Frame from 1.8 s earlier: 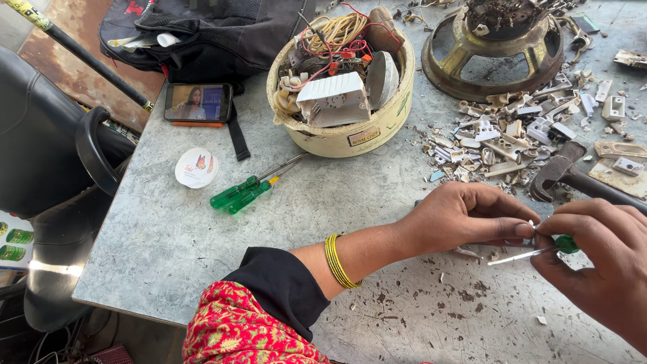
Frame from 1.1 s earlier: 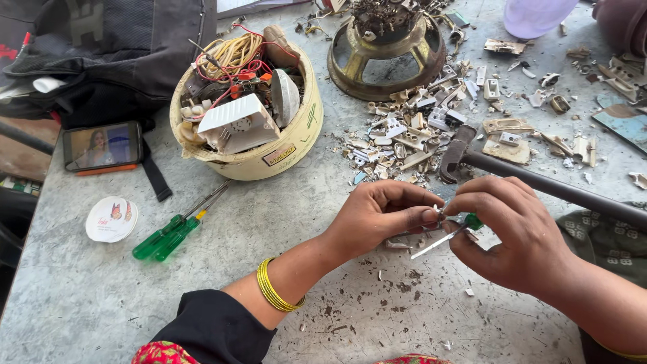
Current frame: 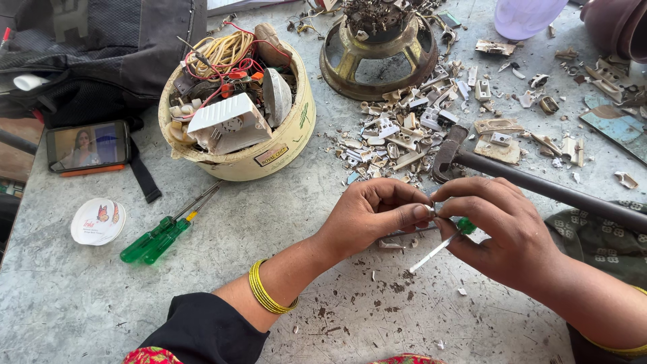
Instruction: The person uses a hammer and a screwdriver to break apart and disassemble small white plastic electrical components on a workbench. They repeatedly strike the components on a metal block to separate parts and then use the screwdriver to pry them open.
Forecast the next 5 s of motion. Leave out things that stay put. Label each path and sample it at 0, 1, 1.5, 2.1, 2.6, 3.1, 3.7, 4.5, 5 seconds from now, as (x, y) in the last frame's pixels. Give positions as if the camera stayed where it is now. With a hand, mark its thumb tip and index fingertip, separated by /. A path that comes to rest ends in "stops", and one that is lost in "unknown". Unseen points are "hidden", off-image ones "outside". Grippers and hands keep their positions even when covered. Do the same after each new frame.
green-handled screwdriver: (455, 234) (452, 179) (505, 159) (544, 166) (437, 269) (476, 242) (544, 214) (500, 170) (537, 156)
small white plastic piece with metal contact: (432, 209) (443, 198) (455, 189) hidden hidden (420, 228) hidden hidden hidden
small white plastic switch component: hidden hidden hidden hidden hidden hidden hidden (382, 172) (389, 201)
left hand: (418, 211)/(427, 204) (425, 218)/(432, 207) (460, 297)/(492, 291) (419, 223)/(427, 217) (367, 181)/(374, 170) (408, 228)/(421, 215) (256, 74)/(254, 69) (387, 181)/(381, 169) (391, 213)/(377, 200)
right hand: (442, 227)/(444, 212) (458, 202)/(453, 195) (465, 188)/(453, 187) (465, 185)/(455, 181) (427, 281)/(417, 269) (428, 240)/(431, 221) (457, 202)/(461, 173) (476, 178)/(467, 159) (514, 152)/(511, 130)

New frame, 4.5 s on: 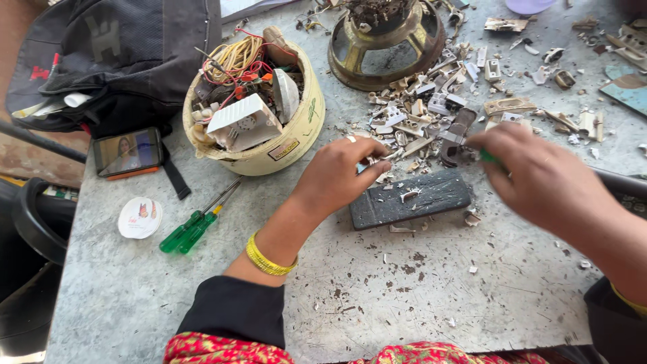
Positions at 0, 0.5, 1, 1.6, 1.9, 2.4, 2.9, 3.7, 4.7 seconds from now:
green-handled screwdriver: (479, 150) (522, 132) hidden hidden hidden (515, 135) stops
claw hammer with dark handle: (472, 143) (472, 143) (490, 142) (474, 114) (478, 112) (479, 107) (459, 148) (450, 165) (461, 157)
small white plastic switch component: (384, 160) (392, 188) (400, 207) (408, 203) (397, 200) (393, 203) (400, 205) (395, 203) (374, 161)
left hand: (390, 169)/(384, 157) (394, 199)/(381, 188) (396, 219)/(389, 211) (402, 212)/(399, 203) (392, 209)/(385, 199) (384, 212)/(383, 208) (392, 211)/(384, 201) (382, 205)/(383, 191) (363, 168)/(360, 162)
right hand: (479, 160)/(471, 142) (521, 131)/(519, 108) (513, 162)/(510, 134) (504, 133)/(505, 97) (509, 131)/(507, 92) (512, 133)/(505, 95) (478, 166)/(470, 137) (478, 186)/(465, 151) (497, 181)/(483, 154)

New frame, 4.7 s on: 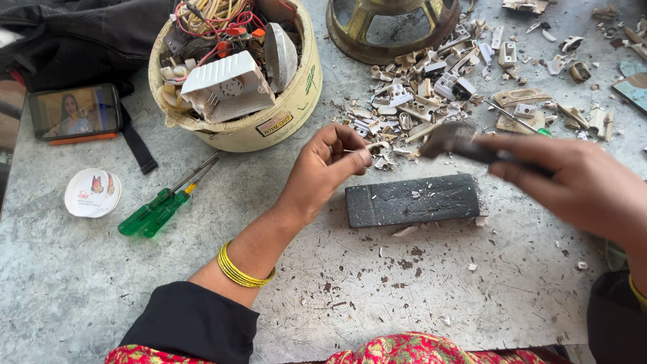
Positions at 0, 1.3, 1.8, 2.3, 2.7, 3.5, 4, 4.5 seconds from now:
claw hammer with dark handle: (482, 153) (496, 132) (484, 151) (474, 182) (468, 177) (522, 172) (464, 194) (478, 177)
small white plastic switch component: (376, 147) (408, 189) (408, 189) (401, 191) (402, 189) (404, 189) (402, 188) (402, 199)
left hand: (367, 155)/(363, 147) outside (399, 211)/(394, 174) (394, 200)/(389, 192) (392, 195)/(390, 178) (395, 204)/(388, 191) (393, 205)/(386, 193) (392, 210)/(391, 189)
right hand: (505, 180)/(491, 150) (511, 150)/(499, 118) (508, 178)/(490, 140) (493, 204)/(476, 163) (481, 198)/(464, 163) (537, 196)/(518, 165) (489, 219)/(458, 181) (485, 213)/(463, 173)

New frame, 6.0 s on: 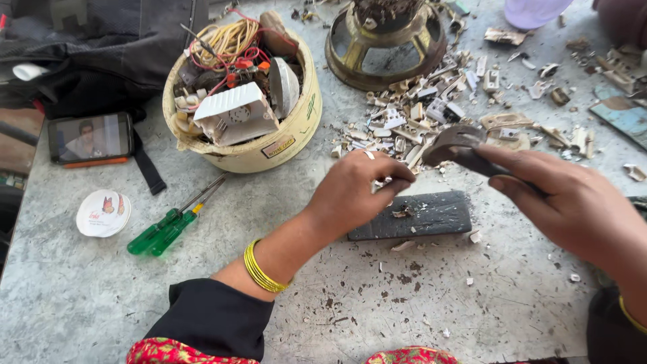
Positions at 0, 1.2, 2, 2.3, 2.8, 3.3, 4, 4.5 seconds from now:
claw hammer with dark handle: (480, 164) (473, 180) (450, 209) (454, 208) (452, 203) (471, 184) (485, 172) (466, 204)
left hand: (402, 185)/(406, 180) (402, 220)/(413, 214) (393, 250)/(377, 167) (395, 251)/(380, 168) (396, 251)/(380, 170) (392, 218)/(386, 166) (400, 211)/(400, 200) (396, 213)/(404, 187)
right hand: (495, 187)/(481, 149) (486, 202)/(472, 165) (467, 238)/(450, 206) (464, 238)/(447, 200) (469, 236)/(447, 201) (491, 209)/(479, 176) (498, 194)/(488, 159) (484, 231)/(463, 193)

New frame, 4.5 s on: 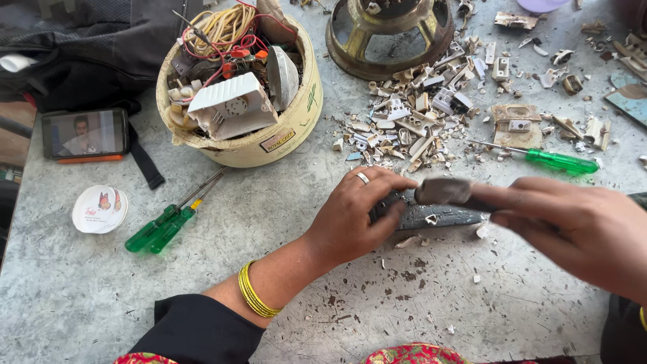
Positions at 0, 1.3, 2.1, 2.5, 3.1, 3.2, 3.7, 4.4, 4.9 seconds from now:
claw hammer with dark handle: (477, 198) (496, 164) stops
small white plastic switch component: hidden (442, 220) (444, 219) (438, 222) (435, 218) (425, 225) stops
left hand: (404, 208)/(413, 181) (425, 233)/(428, 222) (432, 226)/(423, 217) (426, 233)/(427, 218) (422, 230)/(421, 216) (419, 208)/(416, 202) (400, 9)/(391, 12) (399, 2)/outside (374, 7)/(364, 9)
right hand: (496, 226)/(473, 186) (453, 218)/(452, 206) (450, 229)/(448, 218) (451, 232)/(451, 218) (450, 230)/(449, 214) (453, 228)/(452, 206) (462, 216)/(456, 189) (463, 210)/(459, 186) (473, 193)/(466, 167)

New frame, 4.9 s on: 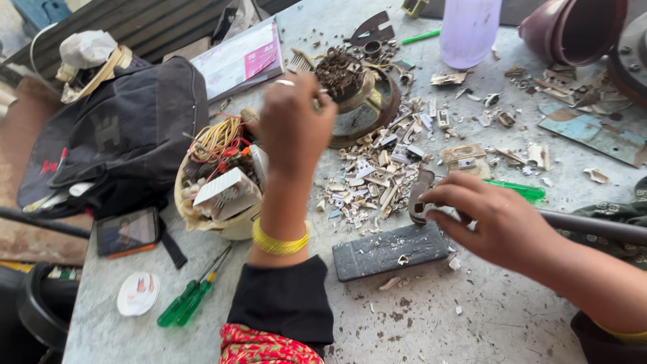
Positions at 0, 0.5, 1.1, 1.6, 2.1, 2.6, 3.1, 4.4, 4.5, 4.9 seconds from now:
claw hammer with dark handle: (443, 202) (451, 202) (463, 189) (463, 189) (463, 189) (470, 182) (416, 242) (435, 200) (439, 198) (422, 211)
small metal terminal with white plastic: (318, 101) (291, 155) (410, 220) (406, 258) (404, 257) (376, 241) (362, 249) (374, 249) (375, 245) (398, 255)
left hand: (320, 96)/(312, 100) (308, 158)/(310, 142) (409, 228)/(412, 218) (393, 267)/(399, 254) (396, 264)/(398, 255) (377, 244)/(379, 237) (337, 227)/(363, 208) (379, 254)/(375, 243) (378, 248)/(377, 240) (393, 264)/(393, 245)
right hand: (428, 223)/(420, 201) (441, 214)/(441, 190) (438, 212)/(430, 193) (421, 266)/(411, 247) (427, 265)/(423, 250) (481, 195)/(480, 164) (440, 244)/(415, 215) (455, 211)/(440, 177) (460, 208)/(444, 178) (424, 262)/(417, 244)

